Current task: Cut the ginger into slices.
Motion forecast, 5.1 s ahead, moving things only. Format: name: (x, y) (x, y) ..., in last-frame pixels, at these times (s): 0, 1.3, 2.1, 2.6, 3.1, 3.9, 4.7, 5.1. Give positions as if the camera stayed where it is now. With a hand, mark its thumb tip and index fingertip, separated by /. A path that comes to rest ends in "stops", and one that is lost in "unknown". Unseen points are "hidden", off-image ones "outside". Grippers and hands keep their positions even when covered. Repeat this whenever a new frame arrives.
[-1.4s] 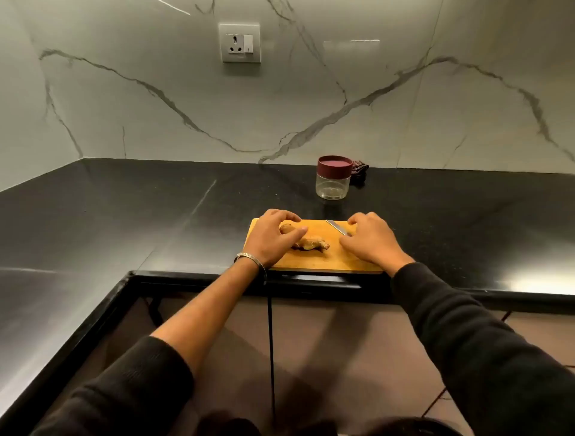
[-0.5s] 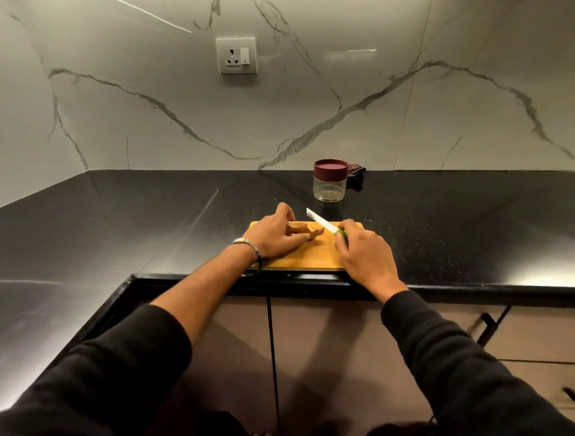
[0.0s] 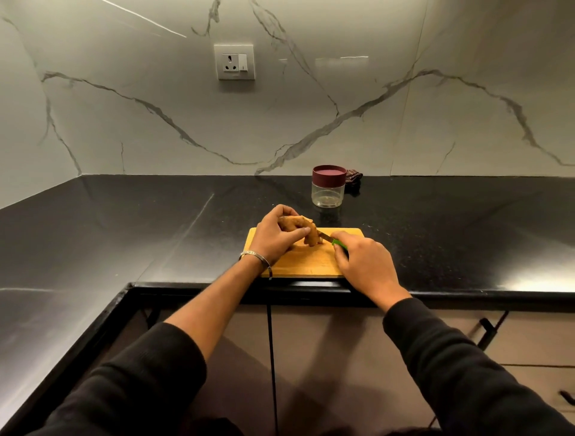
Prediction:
green-handled knife: (331, 239) (328, 244) (327, 240) (326, 242) (324, 241) (325, 251) (358, 250) (356, 249)
right hand: (335, 242)/(331, 231) (331, 247)/(325, 226) (334, 242)/(324, 226) (330, 246)/(323, 226) (329, 246)/(321, 227) (335, 266)/(328, 241) (367, 254)/(356, 232) (366, 252)/(355, 230)

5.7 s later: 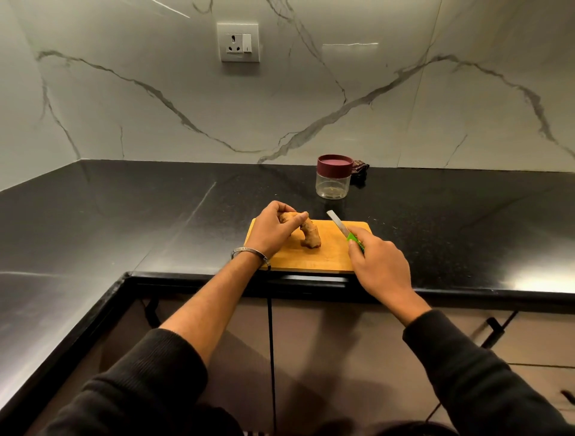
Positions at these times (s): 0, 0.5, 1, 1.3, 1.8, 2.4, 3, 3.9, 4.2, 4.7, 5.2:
ginger root: (304, 225) (308, 231) (311, 236) (306, 239) (309, 238) (308, 242) (314, 243) (308, 239) stops
green-handled knife: (346, 232) (344, 230) (344, 231) (344, 231) (344, 230) (344, 231) (343, 233) (342, 242) (338, 252) (327, 244) (324, 242)
left hand: (305, 215)/(294, 211) (307, 224)/(311, 214) (321, 232)/(317, 228) (302, 210)/(303, 210) (304, 243)/(312, 229) (311, 252)/(320, 237) (324, 247)/(321, 232) (315, 242)/(316, 230) (312, 246)/(314, 238) stops
right hand: (353, 236)/(350, 221) (351, 237)/(350, 222) (351, 236)/(349, 222) (351, 235)/(350, 221) (352, 235)/(350, 223) (351, 236)/(349, 221) (349, 241)/(346, 220) (349, 251)/(347, 222) (345, 260)/(340, 229) (335, 256)/(332, 224) (331, 256)/(327, 226)

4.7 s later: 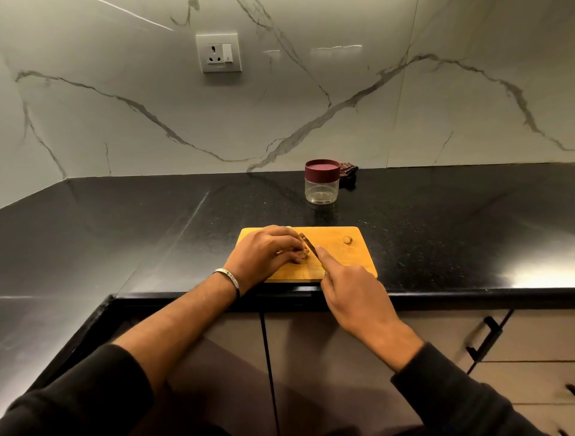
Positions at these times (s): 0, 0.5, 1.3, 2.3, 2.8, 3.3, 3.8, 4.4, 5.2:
green-handled knife: (315, 253) (312, 251) (311, 257) (317, 258) (350, 246) (324, 252) (313, 254) (307, 251) (307, 261)
round ginger slice: hidden hidden hidden (315, 245) (330, 241) (345, 238) stops
right hand: (324, 265)/(319, 232) (319, 265)/(315, 234) (318, 268)/(310, 239) (327, 264)/(317, 235) (358, 249)/(348, 219) (333, 260)/(327, 230) (318, 258)/(314, 229) (313, 262)/(310, 231) (317, 277)/(311, 246)

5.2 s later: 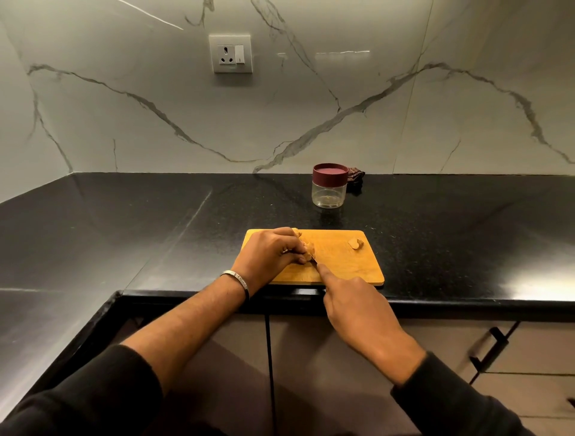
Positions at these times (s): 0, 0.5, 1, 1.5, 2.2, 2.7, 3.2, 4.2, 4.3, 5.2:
green-handled knife: (315, 264) (322, 265) (320, 259) (315, 254) (311, 253) (312, 264) (322, 265) (312, 255) (311, 253) (307, 259)
right hand: (326, 282)/(320, 249) (334, 279)/(330, 247) (328, 270)/(324, 238) (323, 267)/(321, 234) (317, 265)/(314, 234) (321, 282)/(316, 249) (335, 279)/(328, 248) (320, 269)/(317, 237) (321, 269)/(317, 236) (316, 276)/(312, 241)

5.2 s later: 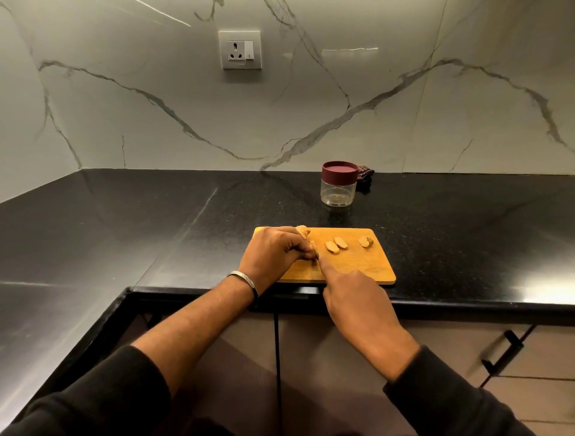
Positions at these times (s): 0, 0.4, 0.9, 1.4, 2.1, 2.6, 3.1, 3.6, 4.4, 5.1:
green-handled knife: (318, 258) (322, 263) (335, 263) (335, 267) (322, 259) (321, 257) (317, 255) (319, 262) (334, 264) (338, 266)
right hand: (327, 275)/(323, 239) (334, 280)/(328, 247) (343, 276)/(337, 247) (342, 278)/(336, 249) (327, 271)/(326, 238) (328, 271)/(326, 237) (322, 268)/(320, 236) (327, 280)/(321, 245) (342, 275)/(334, 247) (344, 277)/(340, 249)

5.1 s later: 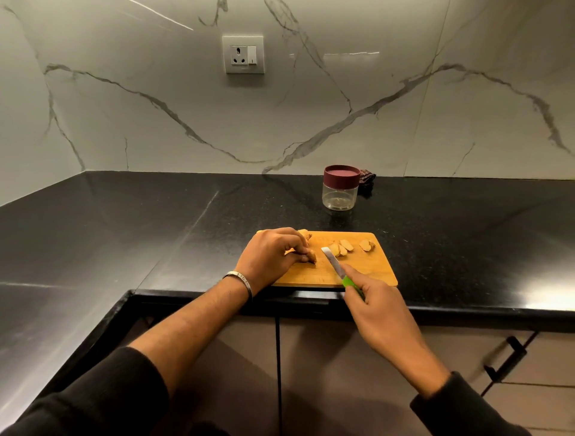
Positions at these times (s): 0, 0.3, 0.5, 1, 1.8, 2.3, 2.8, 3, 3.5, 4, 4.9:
green-handled knife: (340, 271) (327, 266) (327, 264) (324, 263) (319, 258) (318, 261) (322, 269) (320, 264) stops
right hand: (346, 282)/(342, 254) (331, 279)/(327, 247) (333, 278)/(329, 247) (330, 279)/(326, 245) (327, 273)/(324, 239) (328, 278)/(323, 244) (332, 286)/(327, 252) (328, 279)/(324, 247) (326, 278)/(324, 246) (324, 277)/(325, 243) (321, 281)/(326, 244)

